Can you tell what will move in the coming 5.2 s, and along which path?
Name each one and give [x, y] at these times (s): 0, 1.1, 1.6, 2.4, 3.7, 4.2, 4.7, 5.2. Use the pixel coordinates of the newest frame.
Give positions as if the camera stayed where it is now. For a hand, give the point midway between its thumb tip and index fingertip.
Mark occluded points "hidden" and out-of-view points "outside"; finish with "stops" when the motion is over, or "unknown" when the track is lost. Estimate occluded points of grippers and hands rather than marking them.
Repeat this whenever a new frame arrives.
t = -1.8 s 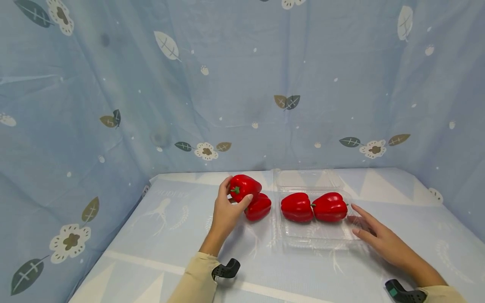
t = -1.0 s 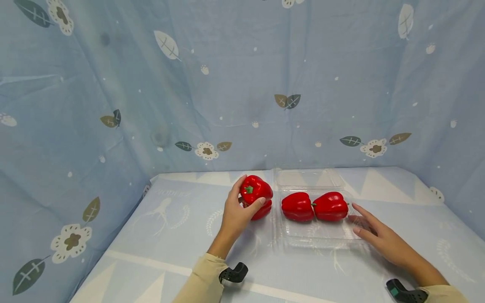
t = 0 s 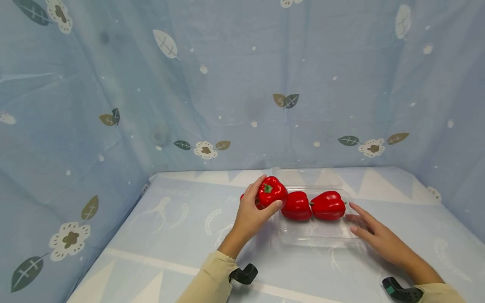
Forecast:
red bell pepper: [271, 193] [308, 206] [317, 211] [328, 219] [332, 223] [332, 225] stops
left hand: [272, 188] [308, 200] [317, 206] [327, 215] [329, 220] [332, 223] [331, 223] [336, 226]

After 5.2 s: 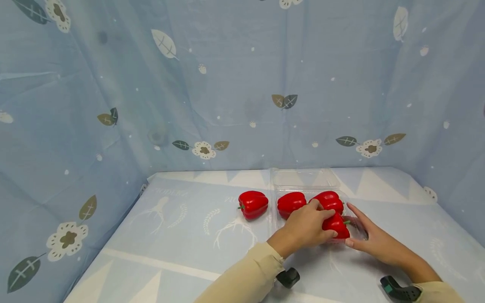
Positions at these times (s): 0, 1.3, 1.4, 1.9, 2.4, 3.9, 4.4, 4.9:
left hand: [334, 225] [337, 224] [336, 225] [320, 218] [277, 198] [248, 200] [248, 201] [246, 195]

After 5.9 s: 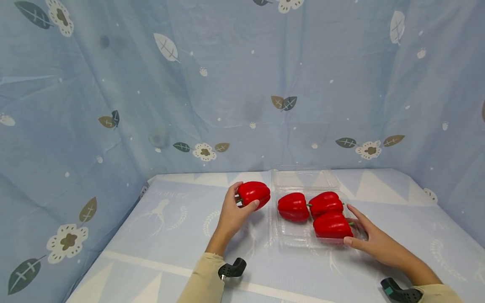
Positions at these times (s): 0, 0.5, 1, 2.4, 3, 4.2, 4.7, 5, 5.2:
red bell pepper: [254, 194] [256, 194] [259, 194] [267, 199] [275, 199] [291, 207] [293, 209] [296, 211] [298, 213]
left hand: [248, 191] [251, 190] [254, 189] [268, 194] [276, 195] [291, 204] [295, 204] [299, 207] [299, 211]

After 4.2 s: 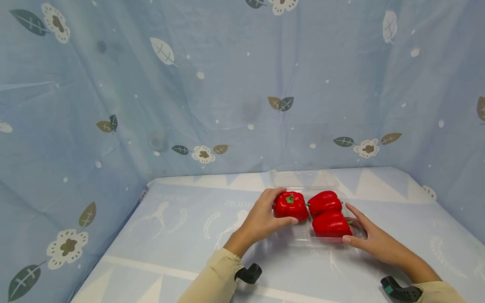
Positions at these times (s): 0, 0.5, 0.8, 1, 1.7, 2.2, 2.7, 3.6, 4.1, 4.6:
red bell pepper: [289, 207] [292, 209] [295, 211] [296, 213] [299, 219] [299, 220] [299, 223] [297, 225] stops
left hand: [290, 205] [293, 204] [297, 207] [298, 211] [302, 216] [298, 215] [299, 221] [301, 220] [300, 220] [283, 193]

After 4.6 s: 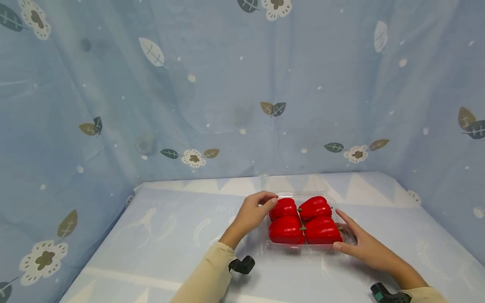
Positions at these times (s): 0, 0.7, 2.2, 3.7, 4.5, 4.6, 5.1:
left hand: [276, 199] [257, 193] [261, 181] [272, 207] [269, 219] [268, 220] [266, 226]

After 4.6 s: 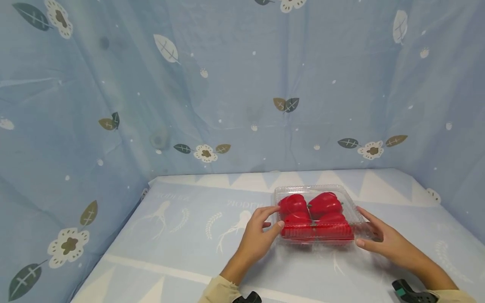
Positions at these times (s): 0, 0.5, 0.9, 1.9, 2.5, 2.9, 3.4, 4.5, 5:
left hand: [280, 215] [277, 220] [276, 226] stops

